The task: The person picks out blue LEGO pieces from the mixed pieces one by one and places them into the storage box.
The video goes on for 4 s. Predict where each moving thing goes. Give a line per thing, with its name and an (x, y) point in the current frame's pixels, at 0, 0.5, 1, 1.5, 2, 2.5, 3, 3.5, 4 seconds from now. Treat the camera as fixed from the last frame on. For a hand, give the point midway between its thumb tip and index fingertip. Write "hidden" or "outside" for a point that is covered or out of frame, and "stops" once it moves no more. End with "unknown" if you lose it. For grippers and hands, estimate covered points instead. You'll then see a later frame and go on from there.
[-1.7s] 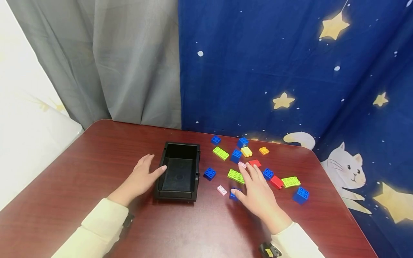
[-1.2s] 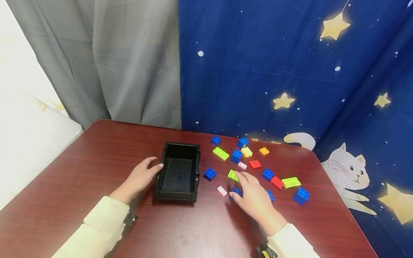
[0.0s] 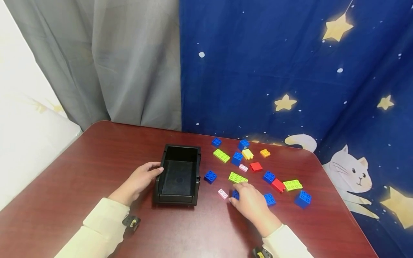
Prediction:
blue square LEGO brick: (236, 195) (235, 196) (235, 192) (223, 183) (194, 182) (177, 184) (169, 184) (166, 184) (165, 186)
right hand: (228, 195) (228, 199) (229, 194) (216, 184) (187, 183) (170, 184) (163, 184) (159, 184) (158, 185)

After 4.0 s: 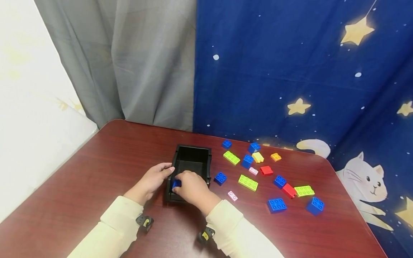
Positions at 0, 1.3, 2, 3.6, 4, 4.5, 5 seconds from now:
right hand: (170, 184) (169, 188) (171, 185) (213, 168) (215, 170) (216, 173) (217, 176)

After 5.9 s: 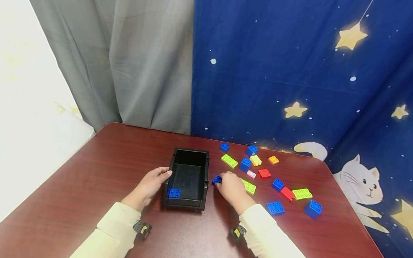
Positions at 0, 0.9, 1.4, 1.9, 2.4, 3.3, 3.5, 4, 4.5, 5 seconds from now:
blue square LEGO brick: (217, 181) (216, 181) (219, 179) (221, 173) (214, 168) (195, 172) (190, 174) (181, 178) (178, 180) (177, 182)
right hand: (214, 182) (213, 182) (214, 179) (217, 174) (210, 169) (191, 173) (186, 175) (178, 179) (175, 180) (174, 181)

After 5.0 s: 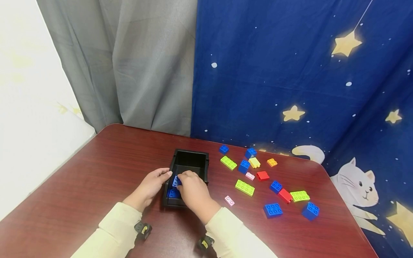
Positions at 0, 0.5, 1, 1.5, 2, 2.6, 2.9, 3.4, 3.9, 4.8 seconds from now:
right hand: (174, 182) (172, 183) (171, 183) (172, 184) (172, 185) (172, 187) (171, 186) (173, 182) (180, 179) (205, 195)

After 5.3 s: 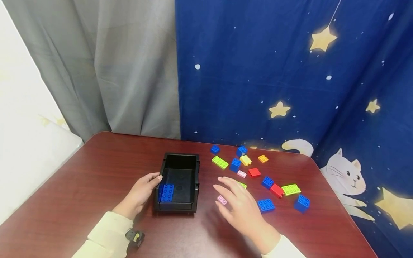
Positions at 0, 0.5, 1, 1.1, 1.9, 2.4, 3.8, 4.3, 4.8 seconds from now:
blue rectangular LEGO brick: (266, 206) (266, 206) (266, 206) (266, 206) (265, 206) (265, 207) (257, 198) (247, 189) (231, 183)
right hand: (211, 196) (229, 194) (250, 197) (253, 198) (259, 208) (260, 210) (252, 201) (242, 191) (227, 185)

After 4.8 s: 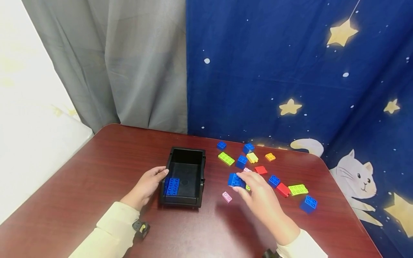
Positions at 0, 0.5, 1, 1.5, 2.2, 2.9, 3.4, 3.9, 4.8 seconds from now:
blue rectangular LEGO brick: (237, 181) (218, 181) (200, 181) (187, 179) (182, 185) (181, 186) (180, 187) stops
right hand: (232, 183) (213, 183) (194, 183) (180, 180) (176, 186) (177, 189) (177, 192) stops

